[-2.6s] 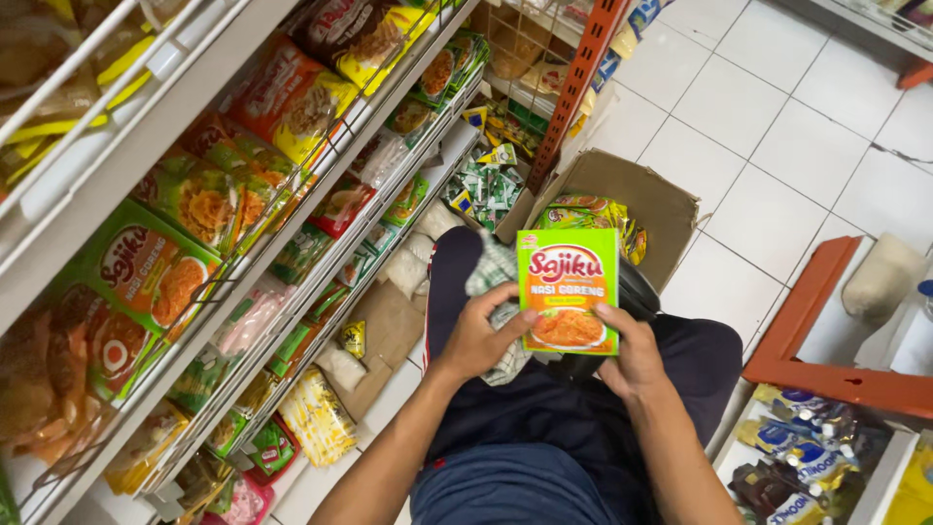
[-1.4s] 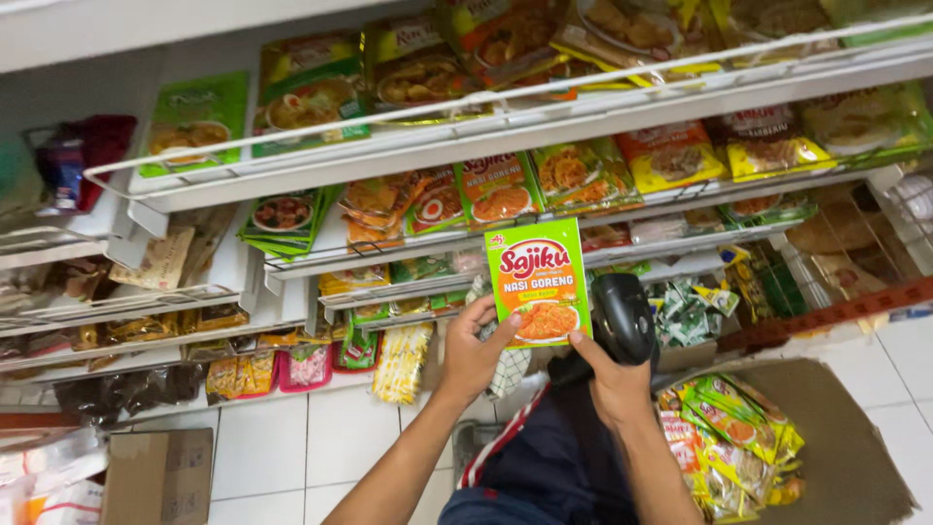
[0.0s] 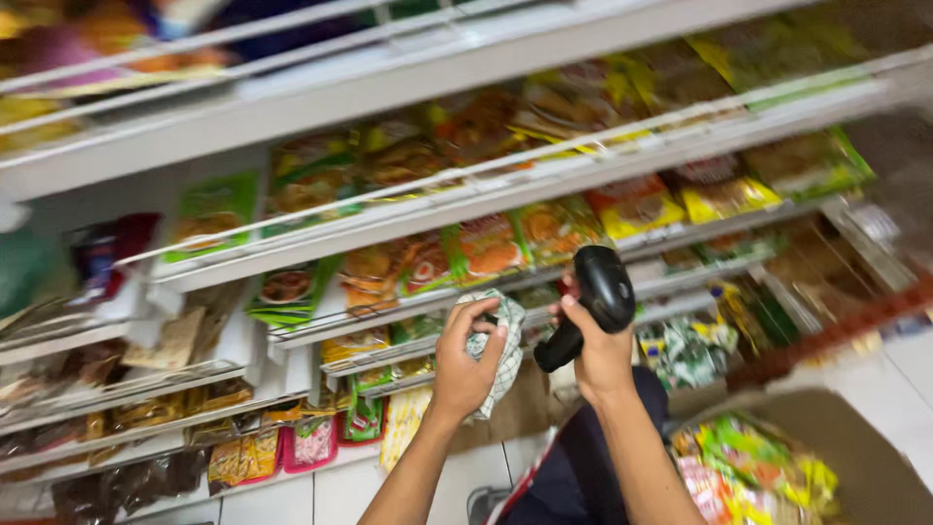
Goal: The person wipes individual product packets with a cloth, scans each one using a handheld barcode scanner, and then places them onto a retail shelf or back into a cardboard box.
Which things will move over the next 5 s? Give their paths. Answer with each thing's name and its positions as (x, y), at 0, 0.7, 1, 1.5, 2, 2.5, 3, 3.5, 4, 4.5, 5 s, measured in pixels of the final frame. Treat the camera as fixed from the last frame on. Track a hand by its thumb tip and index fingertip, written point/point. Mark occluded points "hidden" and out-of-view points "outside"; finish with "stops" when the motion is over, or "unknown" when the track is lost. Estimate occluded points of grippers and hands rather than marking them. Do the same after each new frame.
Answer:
black handheld barcode scanner: (595, 299) outside outside (837, 496) (899, 470) outside outside outside outside outside outside
green and white checked cloth: (496, 347) (834, 490) (824, 454) (813, 438) (817, 463) (847, 511) outside outside outside (747, 507) outside
green Sajiku seasoning packet: hidden (817, 453) (817, 453) (817, 453) (809, 434) (762, 471) (725, 470) (736, 481) (734, 473) (730, 454) (715, 468)
left hand: (505, 331)/(498, 302) (856, 500)/(866, 489) (864, 470)/(867, 461) (843, 460)/(846, 455) (837, 435)/(834, 451) (820, 458)/(835, 467) (769, 473)/(776, 466) (758, 483)/(774, 494) (764, 460)/(783, 466) (763, 471)/(778, 474) (758, 434)/(778, 453)
right hand: (566, 304)/(578, 277) outside outside (825, 484)/(821, 483) (872, 471)/(897, 472) outside outside outside outside outside/(790, 518) outside

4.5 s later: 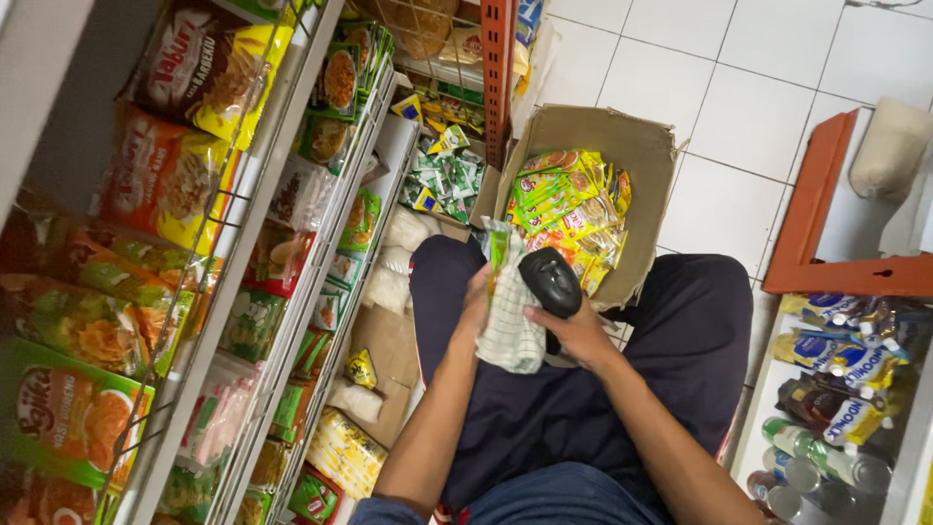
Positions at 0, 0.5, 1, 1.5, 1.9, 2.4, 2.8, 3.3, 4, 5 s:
black handheld barcode scanner: (551, 284) (612, 256) (575, 256) (561, 207) (523, 220) (520, 235) (564, 224) (534, 265) (547, 295) (242, 492)
green and white checked cloth: (512, 314) (563, 271) (537, 260) (532, 215) (538, 214) (538, 220) (528, 237) hidden hidden (470, 258)
green Sajiku seasoning packet: (497, 248) (493, 277) (497, 261) (488, 213) (477, 208) (484, 206) (480, 195) (495, 202) (497, 278) (191, 492)
left hand: (504, 268)/(514, 254) (470, 262)/(492, 258) (479, 245)/(489, 234) (470, 197)/(476, 193) (459, 200)/(462, 189) (468, 199)/(468, 188) (471, 201)/(463, 185) (488, 222)/(480, 201) (453, 326)/(439, 304) outside
right hand: (530, 313)/(536, 287) (580, 271)/(586, 268) (559, 285)/(567, 270) (548, 226)/(555, 208) (511, 243)/(517, 224) (505, 247)/(506, 229) (545, 231)/(545, 230) (523, 292)/(528, 270) (514, 324)/(504, 283) outside/(208, 490)

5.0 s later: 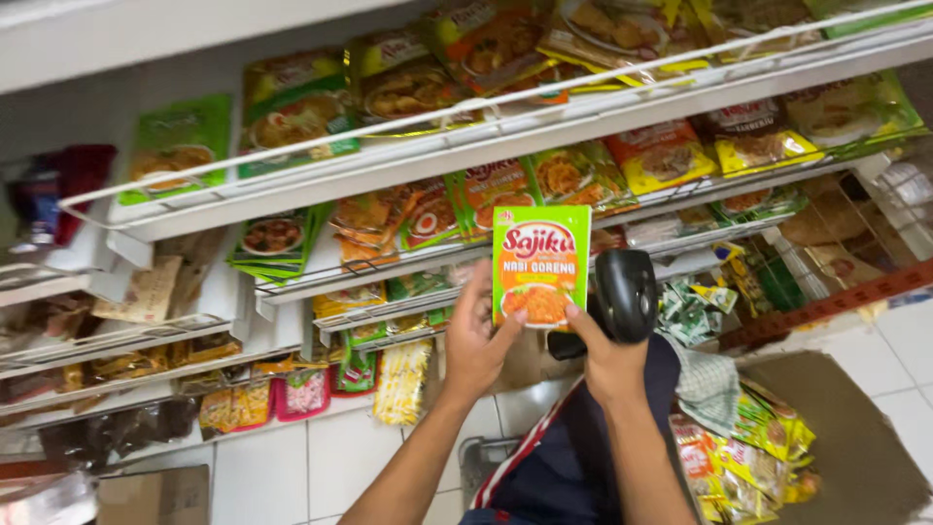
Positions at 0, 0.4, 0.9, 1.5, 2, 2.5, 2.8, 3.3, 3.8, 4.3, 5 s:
black handheld barcode scanner: (618, 299) (602, 244) (593, 252) (829, 395) (859, 456) (885, 441) (894, 432) (887, 423) (927, 431) (926, 430) outside
green Sajiku seasoning packet: (539, 265) (504, 215) (495, 201) (582, 177) stops
green Sajiku seasoning packet: hidden hidden hidden hidden hidden hidden hidden hidden (845, 393) (833, 399) (871, 403)
left hand: (519, 313)/(490, 269) (486, 278)/(479, 263) (500, 261)/(484, 233) (813, 405)/(828, 378) (816, 470)/(828, 443) (840, 429)/(849, 417) (827, 424)/(856, 410) (806, 406)/(812, 383) (831, 380)/(839, 375) (828, 383)/(830, 381) (860, 365)/(871, 361)
right hand: (571, 311)/(597, 276) (551, 250)/(579, 226) (555, 255)/(567, 238) (792, 385)/(798, 375) (843, 475)/(859, 472) (878, 444)/(879, 454) (885, 436)/(889, 449) (882, 425)/(882, 441) (916, 433)/(917, 450) (918, 432)/(916, 439) (904, 430)/(907, 421)

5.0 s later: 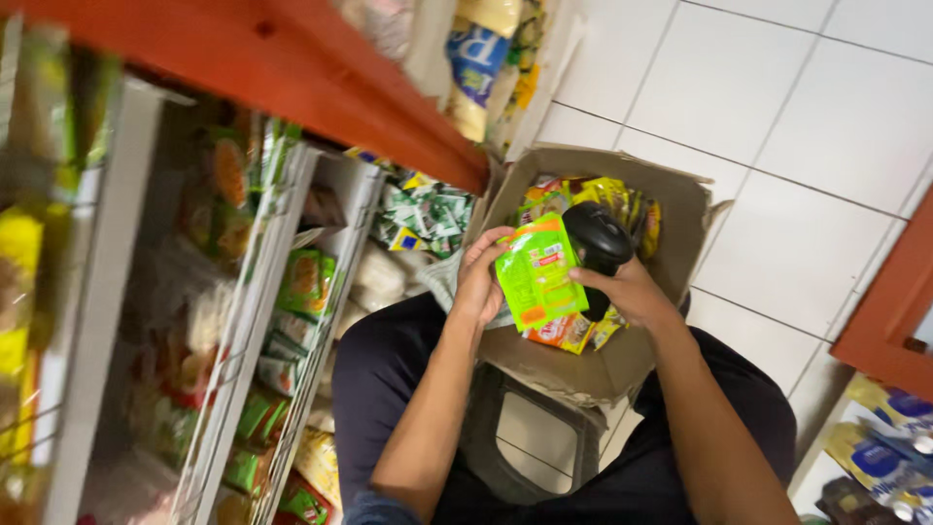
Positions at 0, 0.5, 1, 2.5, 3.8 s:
black handheld barcode scanner: (598, 245) (610, 282) (533, 320) (583, 387) (537, 401)
green and white checked cloth: (446, 280) (492, 299) (413, 330) (524, 403) (470, 438)
green Sajiku seasoning packet: (539, 271) (554, 296) (496, 337) (467, 338) (456, 360)
left hand: (505, 249)/(511, 234) (470, 312)/(460, 299) (380, 364)/(386, 351) (460, 349)/(425, 317) (466, 415)/(478, 397)
right hand: (574, 273)/(579, 248) (578, 303)/(588, 284) (517, 343)/(528, 322) (559, 388)/(563, 368) (502, 426)/(530, 402)

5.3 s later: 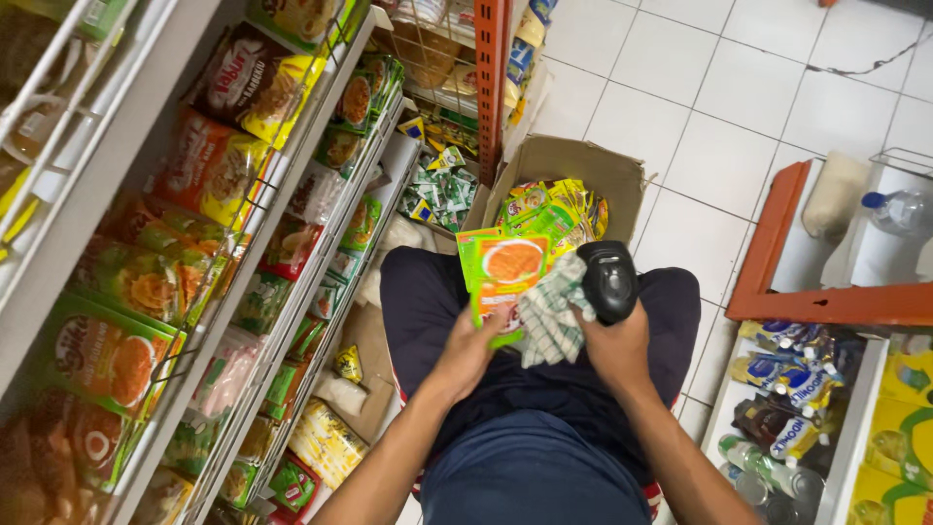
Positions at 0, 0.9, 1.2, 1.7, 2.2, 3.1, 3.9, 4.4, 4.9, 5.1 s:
black handheld barcode scanner: (608, 283) (595, 296) (607, 289) (619, 259) (580, 263) (534, 299) (469, 271) (321, 370) (183, 412) (157, 409)
green and white checked cloth: (551, 311) (484, 329) (484, 329) (484, 329) (484, 329) (484, 329) (403, 382) (304, 505) outside outside
green Sajiku seasoning packet: (506, 284) (520, 266) (537, 293) (549, 298) (483, 262) (460, 262) (430, 322) (244, 434) (121, 454) (93, 453)
left hand: (506, 310)/(514, 287) (525, 303)/(522, 284) (514, 305)/(531, 279) (482, 286)/(484, 266) (472, 280)/(476, 273) (444, 283)/(455, 272) (383, 366)/(384, 354) (247, 512)/(219, 488) outside outside
right hand: (572, 305)/(594, 283) (597, 290)/(574, 290) (605, 280)/(579, 289) (583, 300)/(584, 266) (558, 293)/(568, 269) (508, 329)/(517, 306) (454, 309)/(450, 275) (301, 414)/(302, 385) (162, 457)/(162, 418) (131, 453)/(134, 414)

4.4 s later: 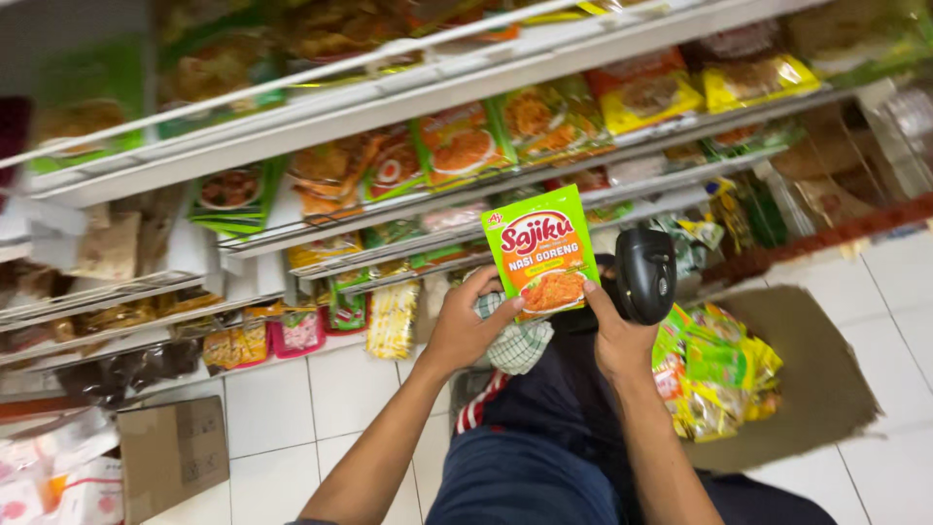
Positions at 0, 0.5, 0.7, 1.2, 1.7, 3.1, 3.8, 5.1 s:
black handheld barcode scanner: (639, 279) (559, 203) (555, 184) (543, 177) (534, 173) (749, 390) (787, 388) (834, 449)
green and white checked cloth: (516, 335) (449, 273) (453, 274) (446, 255) (442, 251) (697, 347) (694, 332) (673, 320)
green Sajiku seasoning packet: (541, 254) (465, 181) (457, 162) (441, 150) (434, 151) (602, 126) stops
green Sajiku seasoning packet: (668, 338) (668, 338) (668, 338) (668, 338) (668, 338) (668, 338) (712, 337) (684, 355)
left hand: (523, 302)/(518, 268) (434, 257)/(408, 225) (434, 261)/(422, 231) (427, 233)/(404, 187) (433, 243)/(400, 190) (700, 319)/(711, 299) (697, 315)/(695, 286) (698, 312)/(714, 306)
right hand: (586, 286)/(610, 271) (513, 212)/(540, 191) (510, 190)/(536, 171) (499, 187)/(522, 164) (489, 187)/(510, 154) (737, 377)/(733, 375) (753, 388)/(773, 384) (787, 432)/(810, 409)

